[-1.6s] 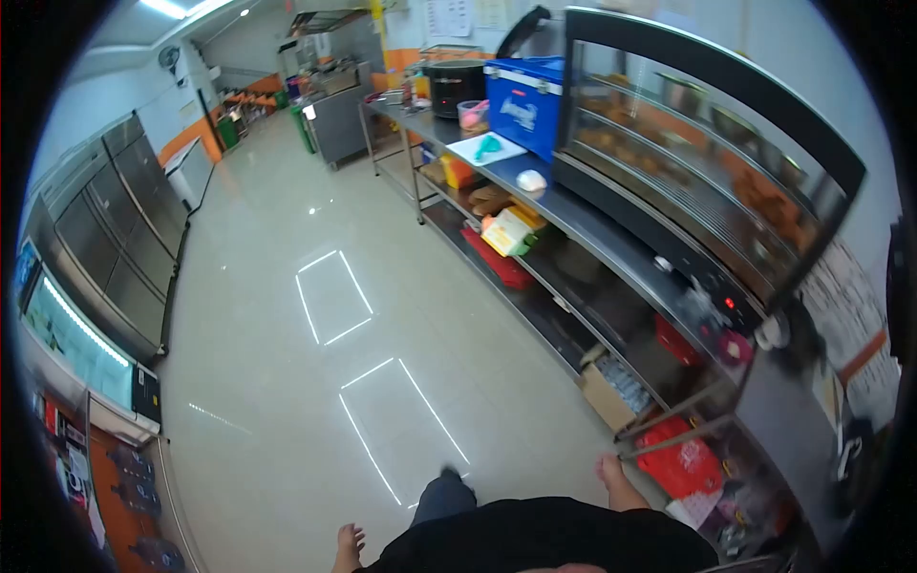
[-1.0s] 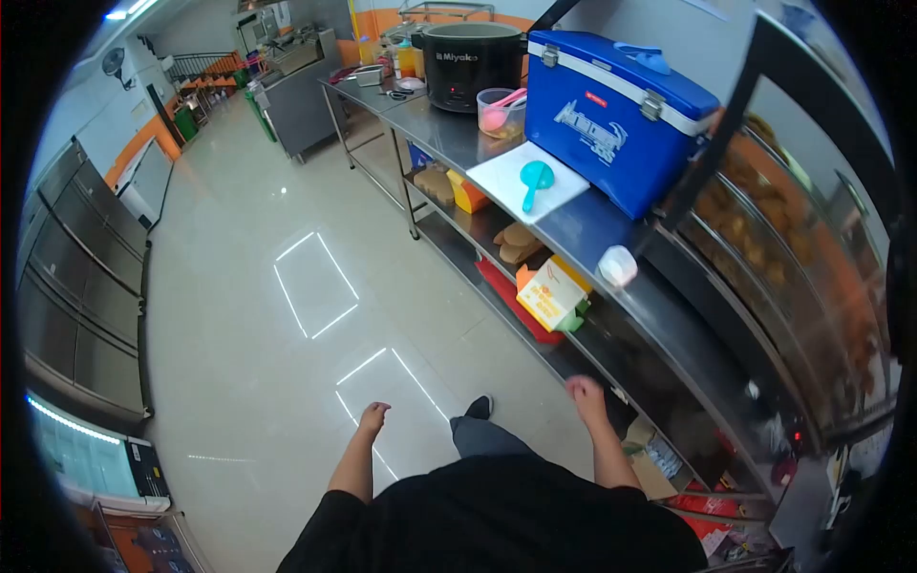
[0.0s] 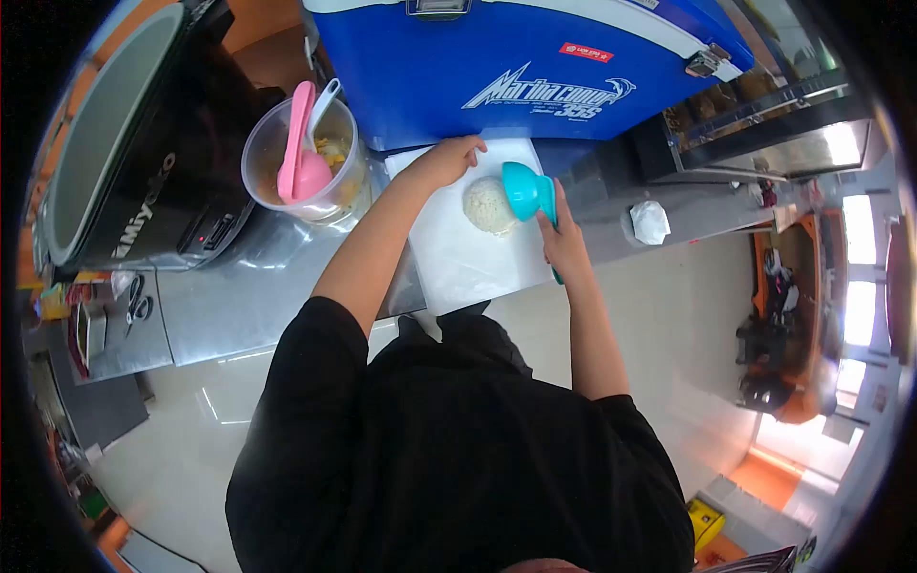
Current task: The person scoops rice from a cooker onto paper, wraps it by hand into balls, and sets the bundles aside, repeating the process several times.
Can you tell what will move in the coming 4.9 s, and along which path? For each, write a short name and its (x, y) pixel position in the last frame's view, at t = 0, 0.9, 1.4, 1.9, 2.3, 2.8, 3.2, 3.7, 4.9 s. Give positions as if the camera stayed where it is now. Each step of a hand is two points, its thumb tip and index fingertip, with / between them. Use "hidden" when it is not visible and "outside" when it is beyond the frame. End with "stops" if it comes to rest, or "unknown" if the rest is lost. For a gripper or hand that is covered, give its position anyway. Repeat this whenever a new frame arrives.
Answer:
teal plastic rice scoop: (530, 195) (516, 198) (493, 207) (547, 199) (577, 188) (601, 198) stops
white wrapping paper sheet: (473, 229) (473, 229) (473, 229) (473, 229) (473, 229) (473, 229) (482, 216) (479, 220) (470, 192)
left hand: (469, 156)/(481, 152) (450, 224)/(461, 215) (506, 308)/(525, 300) (523, 306)/(546, 284) (501, 305)/(510, 286) (502, 277)/(498, 275) (499, 289)/(507, 280) (433, 294)/(447, 285) (467, 176)/(466, 156)
right hand: (540, 216)/(555, 183) (527, 231)/(541, 192) (524, 226)/(511, 191) (552, 232)/(570, 197) (591, 218)/(601, 202) (598, 250)/(618, 224) (556, 273)/(554, 265) (568, 279)/(568, 272) (515, 234)/(509, 213)

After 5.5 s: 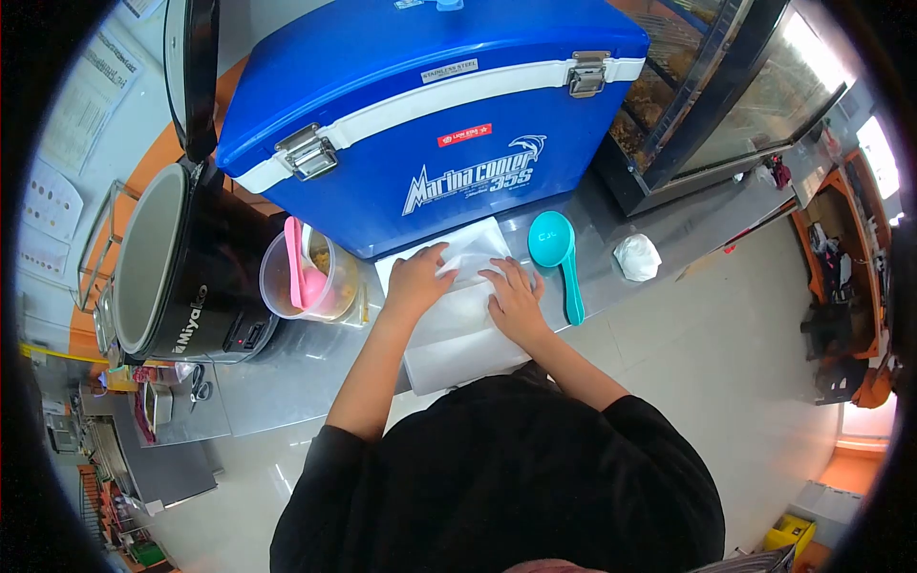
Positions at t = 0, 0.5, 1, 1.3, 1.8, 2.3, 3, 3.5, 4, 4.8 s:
white wrapping paper sheet: (458, 281) (460, 287) (445, 280) (449, 289) (453, 286) (461, 283) (472, 302) (471, 306) (469, 303) (472, 297)
left hand: (454, 273)/(447, 249) (456, 293)/(473, 283) (412, 292)/(418, 266) (394, 288)/(388, 273) (409, 289)/(409, 270) (453, 256)/(428, 255) (453, 320)/(465, 309) (436, 331)/(442, 316) (440, 331)/(441, 318) (442, 324)/(441, 323)
right hand: (494, 301)/(482, 278) (496, 295)/(507, 248) (500, 277)/(505, 240) (515, 266)/(512, 262) (478, 310)/(460, 295) (477, 323)/(462, 311) (501, 302)/(488, 289) (505, 316)/(496, 309) (504, 309)/(498, 302) (501, 302)/(497, 296)

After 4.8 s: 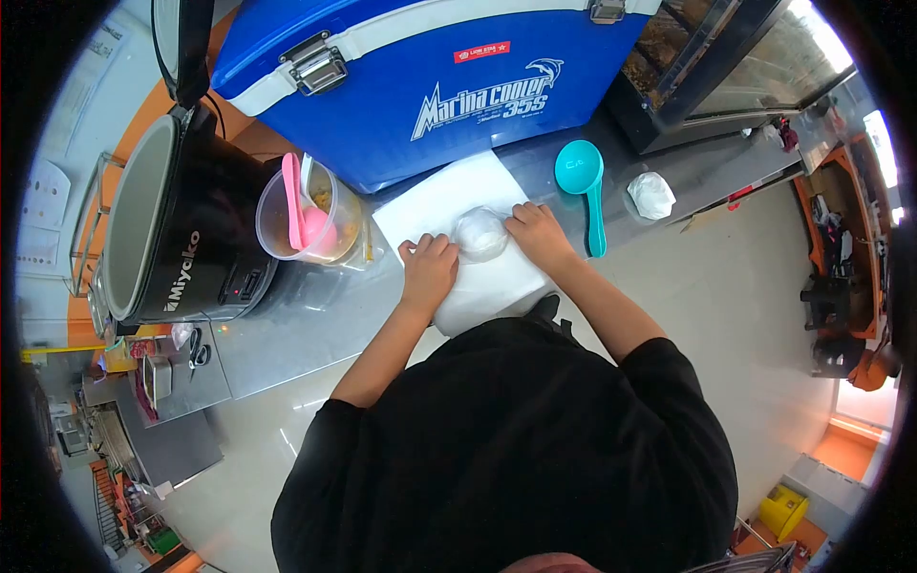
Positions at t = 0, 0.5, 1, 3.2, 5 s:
teal plastic rice scoop: (582, 178) (582, 178) (582, 178) (582, 178) (104, 190)
white wrapping paper sheet: (480, 233) (479, 238) (487, 240) (691, 186) (567, 172)
left hand: (452, 257)/(452, 255) (449, 257)/(442, 258) (448, 258)/(446, 240) (468, 225)/(462, 203) (182, 308)/(134, 336)
right hand: (514, 233)/(510, 228) (502, 236)/(501, 228) (515, 249)/(508, 232) (671, 180)/(683, 175) (93, 176)/(75, 166)

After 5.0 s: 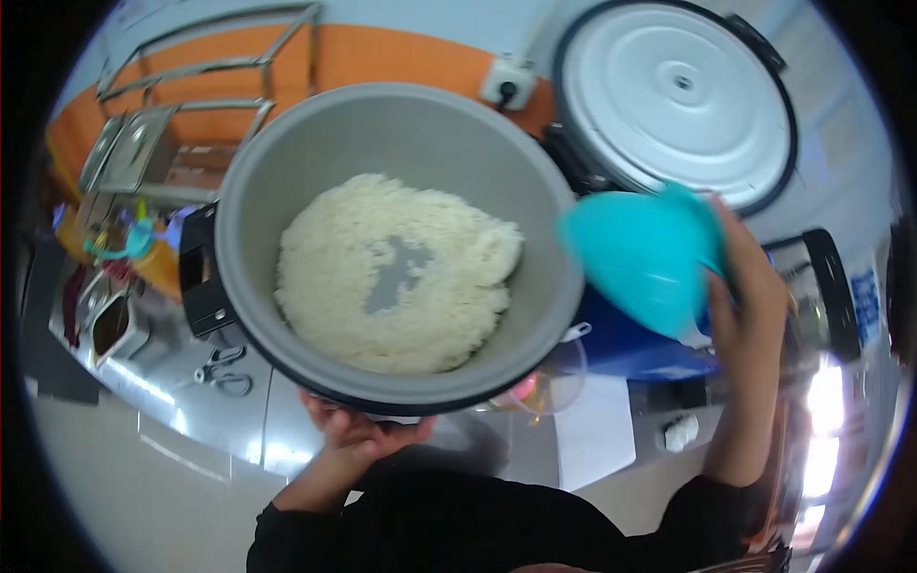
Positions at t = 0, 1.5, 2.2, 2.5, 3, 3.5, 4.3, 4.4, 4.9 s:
teal plastic rice scoop: (648, 258) (422, 324) (361, 328) (344, 306) (355, 267) (326, 229) (380, 272) (386, 283) (443, 358)
portion of white rice: hidden hidden hidden hidden hidden hidden (376, 306) (382, 315) (420, 378)
left hand: (427, 415)/(368, 445) (416, 417)/(382, 383) (412, 421)/(377, 391) (407, 418)/(357, 404) (409, 414)/(333, 401) (407, 410)/(329, 394) (383, 412)/(341, 385) unknown
right hand: (701, 264)/(710, 192) (468, 278)/(432, 269) (400, 323)/(390, 293) (368, 304)/(359, 272) (375, 284)/(370, 263) (350, 238)/(328, 200) (413, 255)/(381, 248) (418, 258)/(390, 252) (494, 307)/(442, 289)

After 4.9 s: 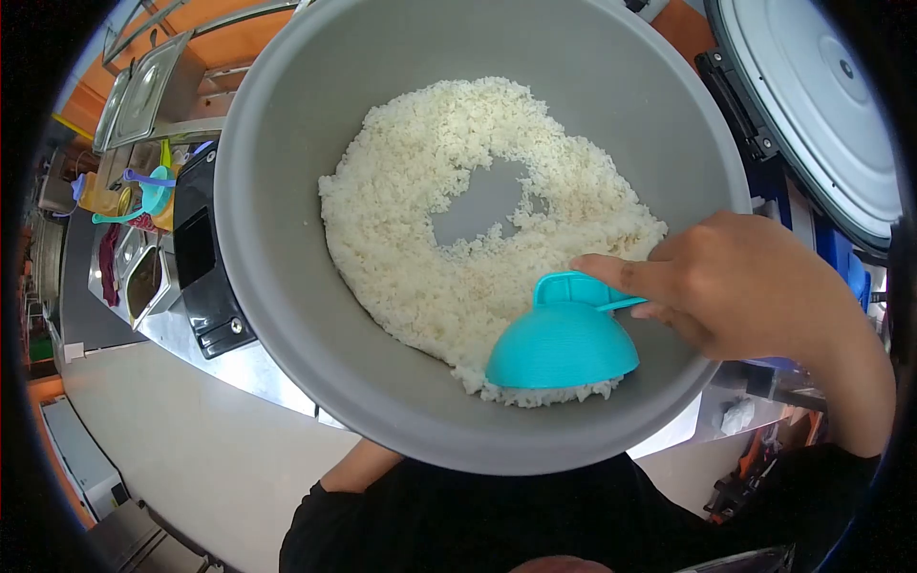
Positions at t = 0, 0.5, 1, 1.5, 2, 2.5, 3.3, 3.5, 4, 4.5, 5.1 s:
teal plastic rice scoop: (563, 337) (541, 350) (435, 293) (840, 301) (734, 427) (700, 405) (687, 405) (699, 410) (685, 401) (697, 411) (693, 408)
portion of white rice: (552, 391) (543, 384) (418, 252) (767, 145) (732, 405) (680, 392) hidden hidden hidden hidden hidden
right hand: (663, 306)/(596, 267) (645, 321)/(590, 268) (514, 288)/(504, 278) (775, 327)/(748, 347) (716, 440)/(709, 446) (695, 427)/(714, 412) (694, 426)/(706, 404) (703, 431)/(717, 410) (688, 427)/(702, 401) (692, 428)/(712, 398) (686, 422)/(691, 392)

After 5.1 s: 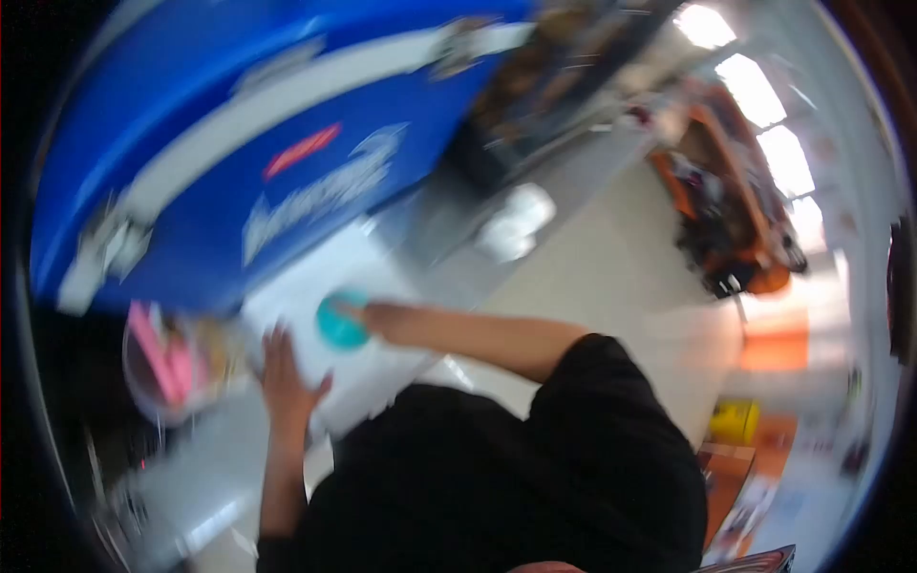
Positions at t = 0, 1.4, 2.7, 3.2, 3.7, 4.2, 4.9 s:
teal plastic rice scoop: (345, 319) (334, 324) (429, 256) stops
white wrapping paper sheet: (337, 327) (337, 327) (351, 337) (345, 317) (337, 308) (335, 311) (354, 326)
left hand: (327, 378)/(286, 331) (397, 393)/(383, 358) (335, 408)/(332, 399) (291, 361)/(301, 370) (307, 293)/(305, 279) (304, 316)/(305, 296) (332, 369)/(331, 355)
right hand: (380, 329)/(336, 302) (371, 316)/(335, 285) (427, 323)/(419, 312) (407, 330)/(387, 320) (364, 354)/(340, 333) (370, 338)/(340, 326) (399, 318)/(380, 313)

